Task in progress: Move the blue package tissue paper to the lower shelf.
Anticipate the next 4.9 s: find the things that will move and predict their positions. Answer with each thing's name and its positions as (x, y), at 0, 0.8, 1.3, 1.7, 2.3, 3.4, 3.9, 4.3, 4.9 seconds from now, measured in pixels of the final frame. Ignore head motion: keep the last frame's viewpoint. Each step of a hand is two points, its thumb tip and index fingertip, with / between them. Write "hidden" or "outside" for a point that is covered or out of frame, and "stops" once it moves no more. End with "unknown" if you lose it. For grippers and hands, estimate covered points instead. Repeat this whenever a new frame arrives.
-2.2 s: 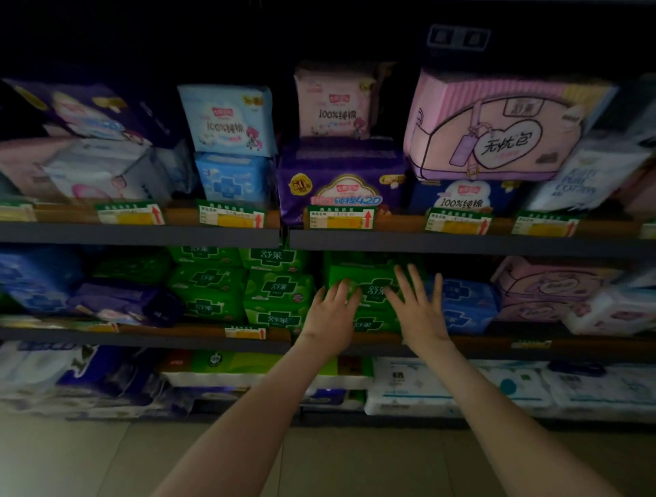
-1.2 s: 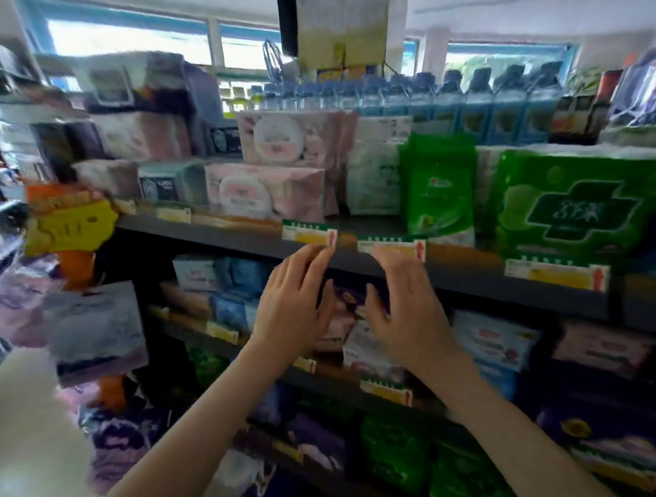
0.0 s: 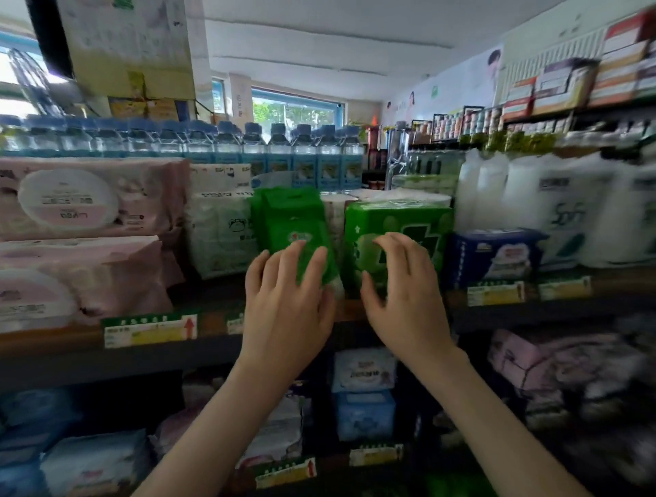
dark blue pack with cloud logo: (497, 256) (494, 238) (544, 378) outside outside (508, 424) (525, 389) (604, 390) outside
pink striped pack with heart label: (548, 361) (548, 361) (548, 361) (548, 361) (548, 361) (548, 361) (548, 361) (548, 361) (568, 352)
left hand: (321, 284)/(312, 252) (475, 303)/(466, 268) (541, 426)/(546, 378) outside outside (509, 468)/(487, 409) (524, 399)/(491, 385) (571, 390)/(539, 368) (590, 394)/(548, 342)
right hand: (368, 271)/(378, 240) (512, 258)/(519, 218) (566, 396)/(568, 369) outside outside (558, 452)/(572, 411) (592, 386)/(583, 348) outside outside

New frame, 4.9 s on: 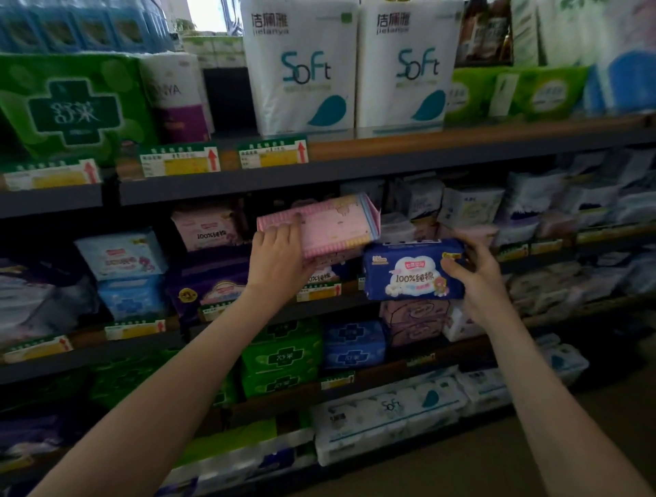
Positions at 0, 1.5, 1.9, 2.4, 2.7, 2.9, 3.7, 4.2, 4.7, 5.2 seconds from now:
dark blue pack with cloud logo: (413, 272) (312, 229) (303, 230) stops
pink striped pack with heart label: (320, 227) (220, 291) (324, 383) (428, 356) (435, 323) (428, 320) (440, 316) (425, 296) (415, 291) (422, 308)
left hand: (317, 263)/(288, 217) (203, 305)/(171, 269) (309, 388)/(299, 343) (428, 352)/(367, 318) (435, 337)/(402, 324) (423, 333)/(399, 317) (434, 328)/(415, 305) (426, 309)/(403, 287) (425, 322)/(420, 290) (398, 331)/(385, 309)
right hand: (437, 251)/(450, 234) (302, 227)/(335, 196) (352, 389)/(353, 336) (459, 366)/(456, 333) (461, 334)/(461, 307) (453, 332)/(456, 308) (472, 316)/(481, 305) (452, 303)/(462, 280) (443, 319)/(446, 284) (407, 318)/(395, 296)

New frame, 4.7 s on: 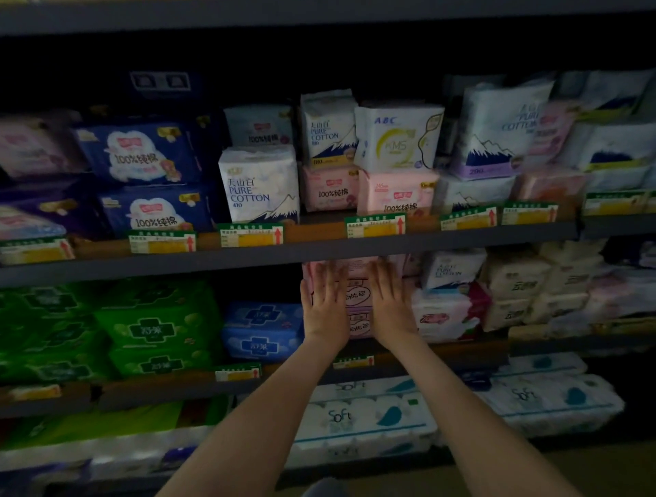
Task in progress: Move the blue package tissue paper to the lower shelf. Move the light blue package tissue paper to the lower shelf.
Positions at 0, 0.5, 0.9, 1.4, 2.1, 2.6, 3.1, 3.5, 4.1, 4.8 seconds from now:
pink striped pack with heart label: (356, 273) (343, 295) stops
small light blue pack: hidden hidden outside outside outside outside outside outside outside (12, 197)
left hand: (347, 310)/(340, 265) (256, 307)/(254, 277) outside outside outside outside outside outside outside outside
right hand: (378, 311)/(378, 261) (276, 291)/(275, 262) (55, 307)/(65, 261) outside outside outside outside outside outside outside/(42, 175)

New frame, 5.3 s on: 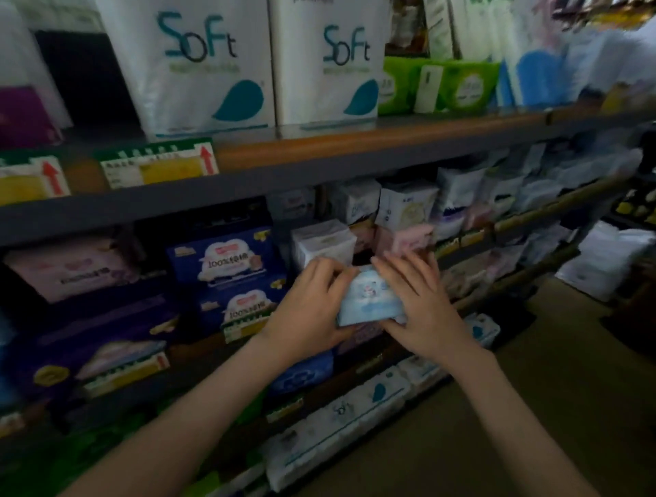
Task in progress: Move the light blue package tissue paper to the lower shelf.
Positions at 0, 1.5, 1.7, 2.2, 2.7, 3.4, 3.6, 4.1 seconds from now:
small light blue pack: (371, 296) (396, 240) (348, 244) (307, 262) (311, 257) stops
white Pure Cotton pack: (324, 244) (339, 251) (283, 260) (251, 315) (421, 290) (640, 268) (650, 259) (650, 239)
left hand: (358, 322)/(352, 269) (338, 281)/(318, 237) (292, 294)/(237, 241) (248, 310)/(201, 293) (393, 265)/(370, 258) (639, 262)/(602, 242) (639, 255)/(618, 235) (606, 239)/(595, 235)
right hand: (375, 313)/(376, 254) (406, 259)/(427, 221) (364, 264)/(368, 218) (311, 278)/(293, 239) (429, 291)/(414, 268) (626, 275)/(639, 242) (636, 264)/outside (633, 247)/outside

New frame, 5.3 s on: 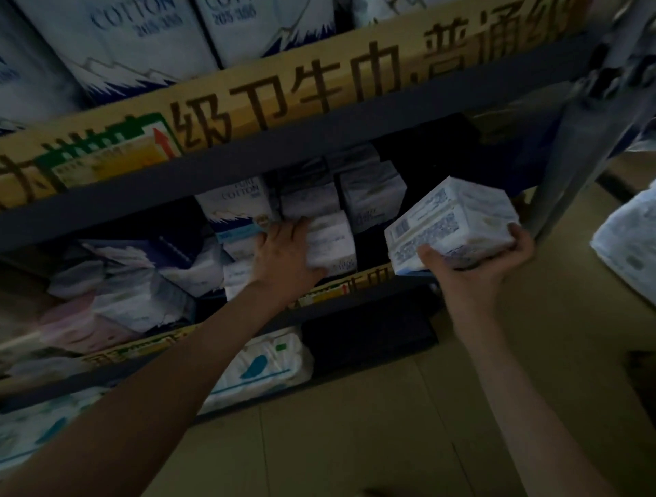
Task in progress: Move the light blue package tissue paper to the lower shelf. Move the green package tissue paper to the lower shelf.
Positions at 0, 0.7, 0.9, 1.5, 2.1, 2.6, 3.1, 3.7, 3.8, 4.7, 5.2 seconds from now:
white Pure Cotton pack: (453, 227) (378, 230) (378, 230) (378, 230) hidden hidden hidden hidden hidden hidden hidden
left hand: (326, 261)/(307, 212) (322, 270)/(300, 237) (321, 276)/(322, 230) outside unknown
right hand: (424, 251)/(504, 223) (360, 258)/(395, 214) (377, 267)/(400, 219) outside unknown

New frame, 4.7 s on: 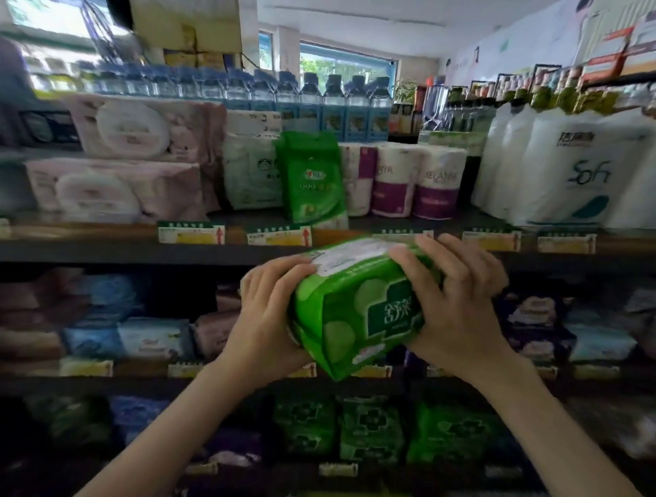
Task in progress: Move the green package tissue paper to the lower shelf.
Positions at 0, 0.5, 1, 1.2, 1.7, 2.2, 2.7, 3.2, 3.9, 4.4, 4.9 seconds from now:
green pack with cross logo: (367, 305) (180, 366) outside outside outside outside (93, 477) outside (352, 476) (337, 461) (280, 481)
flat purple pack: (234, 447) (234, 447) (234, 447) (234, 447) (234, 447) (234, 447) (234, 447) (234, 447) (234, 447) (229, 469) outside
left hand: (344, 329)/(315, 265) (140, 422)/(120, 368) outside outside outside outside outside/(24, 491) outside (252, 493)/(258, 446) (244, 482)/(237, 455) outside
right hand: (370, 308)/(398, 244) (197, 387)/(203, 287) outside/(150, 486) outside/(110, 482) outside/(80, 460) (75, 486)/(108, 449) outside/(103, 441) outside/(175, 449) (354, 488)/(370, 442) (338, 479)/(360, 436) outside/(302, 451)

